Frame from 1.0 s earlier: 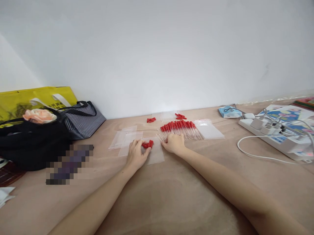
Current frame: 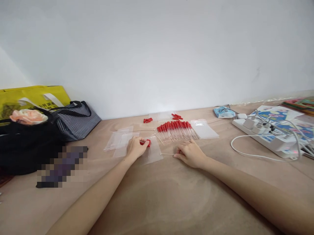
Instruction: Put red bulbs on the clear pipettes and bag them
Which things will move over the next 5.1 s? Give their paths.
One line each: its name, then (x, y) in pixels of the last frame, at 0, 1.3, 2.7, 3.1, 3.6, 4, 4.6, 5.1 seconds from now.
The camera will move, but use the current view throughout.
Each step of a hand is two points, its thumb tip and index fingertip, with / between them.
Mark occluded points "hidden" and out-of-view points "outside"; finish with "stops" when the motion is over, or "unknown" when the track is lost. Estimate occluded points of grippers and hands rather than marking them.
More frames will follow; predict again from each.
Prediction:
red rubber bulb: (143, 142) (156, 155) (157, 162) (157, 161) (166, 132) hidden hidden hidden
red rubber bulb: (149, 143) (160, 148) stops
clear pipette: (168, 154) (166, 155) (166, 161) (165, 161) (171, 137) hidden hidden hidden
left hand: (148, 141)/(146, 143) (158, 156)/(160, 157) (161, 163)/(160, 166) (160, 161)/(160, 164) (145, 153)/(144, 143) (146, 152)/(146, 147) (145, 151)/(145, 145) (143, 150)/(144, 145)
right hand: (175, 155)/(180, 155) (170, 156)/(172, 159) (167, 160)/(169, 164) (167, 163)/(168, 165) (169, 137)/(167, 136) (164, 135)/(165, 133) (158, 135)/(161, 136) (158, 143)/(163, 142)

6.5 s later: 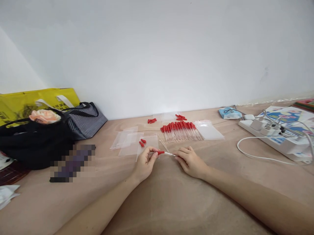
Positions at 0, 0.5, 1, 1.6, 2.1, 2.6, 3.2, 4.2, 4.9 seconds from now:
red rubber bulb: (160, 152) (160, 155) (159, 157) (162, 163) (163, 163) (161, 161) (165, 132) hidden hidden
red rubber bulb: (141, 144) (141, 144) (141, 144) (141, 144) (141, 144) (141, 144) (141, 144) (141, 144) (160, 160)
clear pipette: (171, 155) (171, 155) (170, 157) (171, 162) (171, 162) (170, 161) (170, 138) hidden hidden
clear pipette: (164, 146) (164, 146) (164, 146) (164, 146) (164, 146) (164, 146) (164, 146) (163, 147) (172, 160)
left hand: (158, 153)/(159, 153) (161, 158)/(164, 154) (162, 158)/(163, 156) (164, 163)/(166, 163) (166, 164)/(167, 163) (162, 161)/(164, 159) (155, 157)/(154, 150) (144, 145)/(142, 145) (159, 165)/(163, 156)
right hand: (178, 158)/(171, 156) (178, 158)/(172, 157) (176, 161)/(171, 160) (178, 162)/(172, 162) (176, 161)/(170, 163) (175, 160)/(175, 162) (170, 134)/(170, 137) (165, 148)/(169, 150) (179, 161)/(182, 157)

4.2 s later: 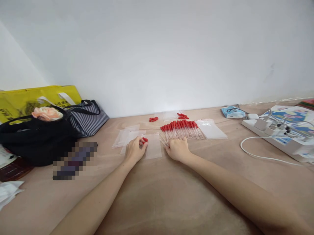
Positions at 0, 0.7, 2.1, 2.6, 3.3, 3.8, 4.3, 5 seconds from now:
red rubber bulb: (143, 142) (163, 158) (163, 158) (164, 160) (164, 160) (161, 149) (179, 127) hidden
clear pipette: (165, 145) (175, 158) (172, 158) (173, 160) (173, 160) (172, 152) (183, 132) hidden
left hand: (146, 143)/(144, 143) (161, 163)/(165, 154) (165, 159)/(166, 161) (166, 161)/(166, 163) (167, 161)/(167, 162) (160, 153)/(160, 148) (155, 152)/(154, 149) (151, 140)/(147, 138)
right hand: (166, 146)/(171, 148) (181, 160)/(184, 155) (175, 161)/(179, 163) (175, 161)/(179, 164) (172, 161)/(173, 163) (178, 154)/(177, 154) (184, 130)/(183, 129) (164, 138)/(165, 138)

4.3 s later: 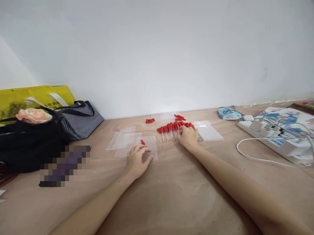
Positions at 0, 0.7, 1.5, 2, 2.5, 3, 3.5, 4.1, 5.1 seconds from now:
red rubber bulb: (143, 142) (142, 141) (156, 160) (158, 156) (159, 157) (161, 166) (161, 169) (160, 154) (171, 130)
clear pipette: (159, 141) (158, 140) (172, 153) (171, 154) (168, 158) (170, 165) (169, 167) (171, 159) (176, 136)
left hand: (151, 155)/(151, 152) (147, 143)/(143, 141) (155, 161)/(160, 159) (159, 159)/(161, 158) (159, 158)/(164, 159) (163, 166)/(163, 168) (164, 168)/(163, 171) (156, 161)/(157, 151) (153, 166)/(156, 158)
right hand: (180, 132)/(180, 131) (160, 140)/(162, 140) (177, 156)/(172, 154) (175, 158)/(173, 159) (173, 162)/(171, 163) (175, 164)/(170, 166) (171, 166)/(170, 169) (176, 161)/(171, 160) (176, 135)/(176, 136)

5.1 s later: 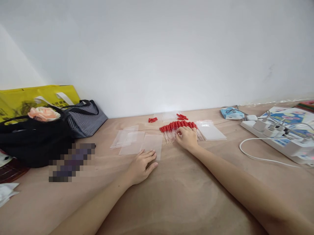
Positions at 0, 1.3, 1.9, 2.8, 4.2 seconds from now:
clear zip bag: (151, 147) (162, 165) (164, 163) (165, 163) (167, 162)
left hand: (156, 164)/(159, 156) (165, 176)/(170, 160) unknown
right hand: (178, 134)/(178, 135) (184, 173)/(175, 165) (186, 179)/(177, 169) (187, 187)/(172, 169) (177, 128)/(179, 122)

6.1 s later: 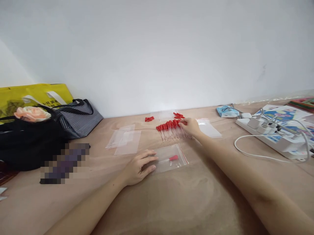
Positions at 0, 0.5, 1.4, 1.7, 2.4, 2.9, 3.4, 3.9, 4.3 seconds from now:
pipette with red bulb: (183, 127) (178, 123) (183, 145) (172, 154) (168, 155) (168, 155) (168, 155) (170, 155) hidden
pipette with red bulb: hidden hidden hidden hidden hidden (172, 125) (182, 122) (192, 140) (176, 150)
right hand: (182, 124)/(181, 125) (175, 119)/(176, 120) (189, 140)/(190, 140) (178, 151)/(179, 150) (177, 132)/(178, 133) (169, 123)/(170, 122) (182, 118)/(182, 117) (196, 133)/(197, 134) (181, 148)/(183, 147)

